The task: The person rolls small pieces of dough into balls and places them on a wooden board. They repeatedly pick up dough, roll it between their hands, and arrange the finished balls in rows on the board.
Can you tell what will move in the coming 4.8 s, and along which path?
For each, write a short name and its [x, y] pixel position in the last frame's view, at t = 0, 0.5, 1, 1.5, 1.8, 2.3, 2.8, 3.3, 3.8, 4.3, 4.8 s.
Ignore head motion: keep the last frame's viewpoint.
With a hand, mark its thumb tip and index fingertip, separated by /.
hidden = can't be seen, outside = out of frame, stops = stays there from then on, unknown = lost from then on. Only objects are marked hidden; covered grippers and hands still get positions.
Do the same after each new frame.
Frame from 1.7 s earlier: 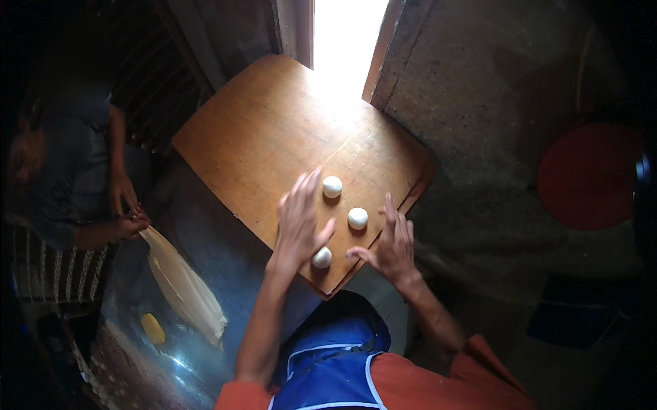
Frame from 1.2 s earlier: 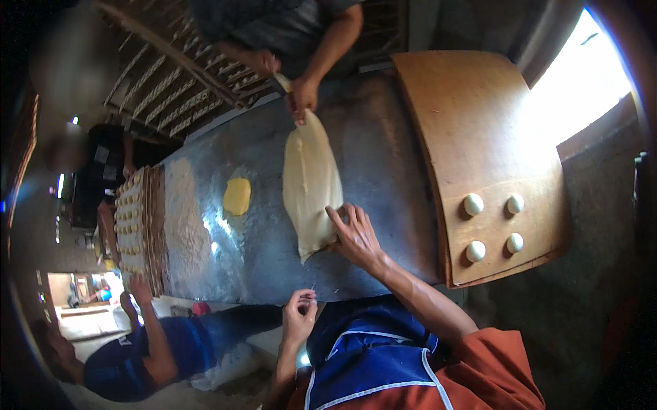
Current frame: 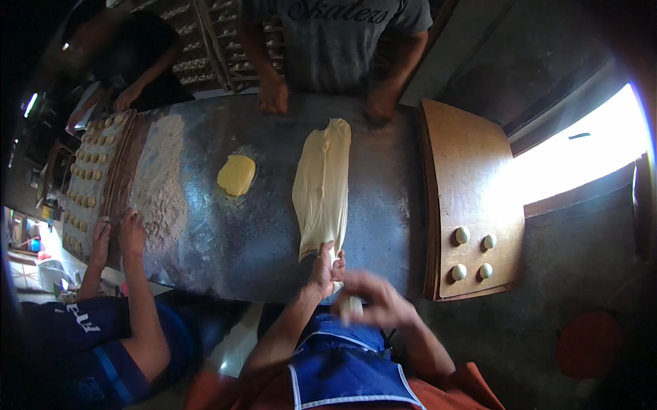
small dough ball: hidden [352, 293] [298, 270] [265, 253] [276, 260] [268, 242] [237, 253] [347, 216] [507, 246] stops
small dough ball: [350, 306] [360, 292] [367, 282] [372, 274] [370, 276] hidden hidden hidden [504, 273] stops
left hand: [330, 242]/[340, 256] [360, 302]/[356, 293] [285, 239]/[268, 230] [273, 243]/[262, 238] [282, 251]/[274, 249] [271, 236]/[262, 236] [248, 253]/[242, 249] [343, 239]/[363, 232] [496, 255]/[518, 236] [293, 284]/[286, 265] [313, 243]/[310, 235]
right hand: [337, 315]/[324, 298] [299, 247]/[300, 257] [342, 250]/[358, 237] [366, 267]/[373, 255] [360, 262]/[373, 254] [361, 244]/[372, 237] [375, 252]/[384, 247] [378, 277]/[381, 269] [499, 279]/[531, 279] [430, 289]/[460, 266] [354, 253]/[351, 252]

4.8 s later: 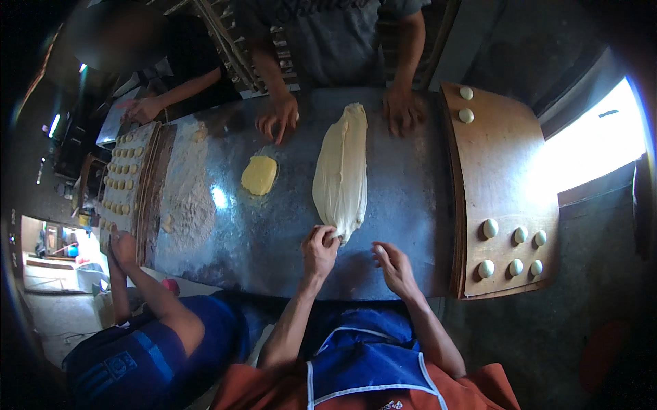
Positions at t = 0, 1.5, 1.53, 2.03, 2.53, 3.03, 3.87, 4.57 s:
small dough ball: hidden hidden hidden [300, 263] [295, 256] [286, 236] [288, 268] [284, 253]
small dough ball: hidden hidden hidden [384, 299] [392, 279] [393, 278] [396, 277] hidden
left hand: [336, 240]/[332, 231] [355, 294]/[358, 286] [336, 283]/[342, 274] [312, 263]/[306, 250] [302, 253]/[290, 247] [303, 239]/[293, 236] [297, 261]/[289, 256] [288, 258]/[289, 246]
right hand: [376, 249]/[373, 247] [329, 262]/[324, 261] [339, 266]/[337, 262] [377, 300]/[378, 286] [386, 277]/[401, 263] [387, 240]/[401, 226] [389, 271]/[397, 263] [329, 260]/[330, 255]

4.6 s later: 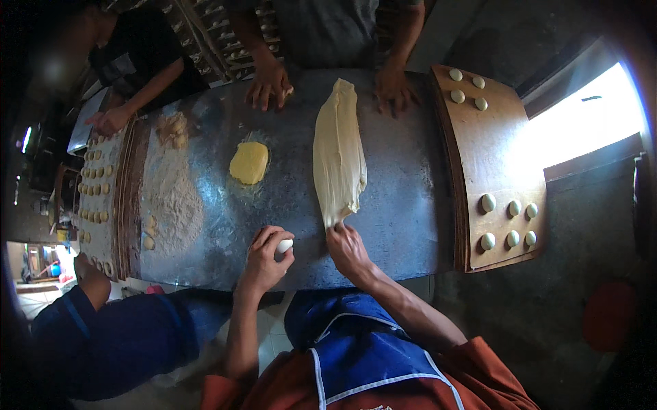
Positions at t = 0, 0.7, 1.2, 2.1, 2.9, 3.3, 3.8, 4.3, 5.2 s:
small dough ball: [284, 245] [308, 257] [289, 234] [275, 263] [485, 225] [542, 207] stops
small dough ball: hidden hidden hidden hidden hidden hidden hidden [356, 291] [391, 241]
left hand: [289, 250]/[289, 237] [318, 251]/[308, 248] [295, 232]/[286, 228] [273, 271]/[280, 258] [532, 213]/[550, 188] [346, 209]/[331, 187] [349, 232]/[345, 218] [353, 202]/[353, 210] [285, 223]/[271, 213]
right hand: [330, 246]/[331, 241] [363, 263]/[373, 249] [386, 226]/[396, 219] [410, 246]/[413, 242] [535, 237]/[552, 239] [462, 245]/[440, 248] [336, 191]/[322, 201] [348, 293]/[357, 289] [383, 239]/[393, 217]

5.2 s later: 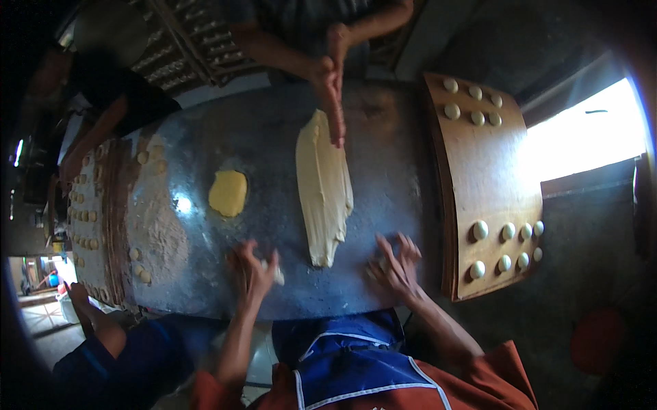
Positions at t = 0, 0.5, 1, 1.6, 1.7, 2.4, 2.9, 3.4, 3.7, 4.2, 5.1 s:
small dough ball: [275, 274] [292, 273] [274, 269] [280, 284] [260, 262] [314, 287] [264, 268] [293, 266] [279, 264] [259, 282] [470, 158]
small dough ball: [378, 269] [384, 263] [390, 257] [387, 272] [382, 274] [338, 285] [386, 275] hidden hidden hidden [476, 195]
left hand: [270, 252]/[254, 244] [301, 263]/[290, 261] [285, 260]/[275, 261] [283, 271]/[277, 270] [268, 252]/[260, 251] [323, 285]/[321, 279] [273, 259]/[264, 256] [300, 258]/[293, 259] [287, 256]/[279, 258] [263, 289]/[264, 276] [439, 285]/[449, 259]
right hand: [370, 265]/[380, 244] [342, 275]/[353, 263] [377, 256]/[389, 240] [380, 263]/[388, 256] [372, 245]/[384, 235] [327, 293]/[325, 275] [380, 278]/[390, 262] [352, 263]/[363, 254] [368, 255]/[377, 250] [392, 266]/[396, 262] [470, 228]/[439, 213]

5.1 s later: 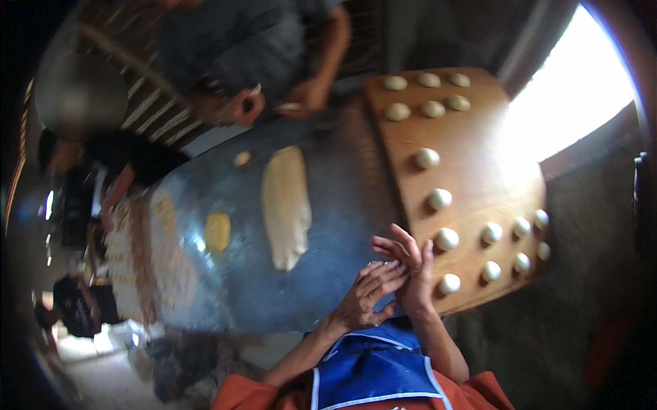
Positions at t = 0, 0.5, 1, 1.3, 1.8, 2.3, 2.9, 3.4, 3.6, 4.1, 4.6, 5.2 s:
small dough ball: hidden hidden hidden hidden hidden [291, 297] [278, 275] [277, 297] [281, 284] [253, 290] [287, 269] [470, 156]
small dough ball: hidden hidden [327, 304] [277, 274] hidden hidden hidden hidden hidden hidden hidden [482, 192]
left hand: [398, 302]/[404, 276] [297, 260]/[291, 251] [315, 240]/[318, 246] [300, 268]/[308, 266] [266, 323]/[273, 322] [296, 295]/[283, 291] [284, 268]/[273, 268] [282, 290]/[274, 289] [285, 282]/[277, 281] [261, 286]/[253, 284] [288, 290]/[298, 278] [448, 225]/[450, 199]
right hand: [422, 240]/[393, 226] [300, 246]/[298, 256] [316, 310]/[321, 305] [261, 285]/[253, 269] [299, 284]/[303, 288] [340, 305]/[346, 292] [328, 271]/[341, 255] [355, 287]/[364, 275] [342, 274]/[345, 271] [365, 264]/[370, 264] [370, 300]/[370, 291] [461, 229]/[501, 203]

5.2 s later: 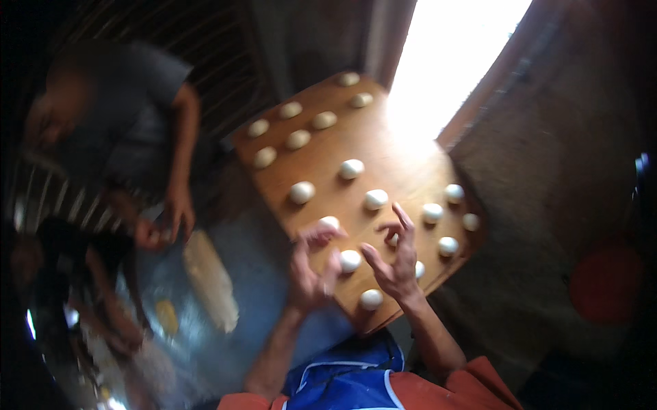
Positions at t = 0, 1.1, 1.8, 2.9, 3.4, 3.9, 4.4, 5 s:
small dough ball: hidden hidden hidden [219, 357] [226, 341] [216, 351] [220, 362] [309, 237]
small dough ball: hidden [258, 336] hidden [311, 316] [309, 319] [307, 323] [304, 326] hidden
left hand: [338, 253]/[329, 229] [244, 302]/[250, 308] [271, 393]/[264, 388] [222, 346]/[214, 348] [228, 337]/[219, 339] [222, 342]/[213, 342] [225, 357]/[216, 354] [306, 253]/[321, 222]
right hand: [358, 249]/[395, 206] [257, 340]/[268, 340] [212, 349]/[223, 345] [295, 318]/[297, 303] [280, 326]/[282, 314] [297, 304]/[297, 295] [299, 318]/[301, 314] [315, 327]/[309, 316]

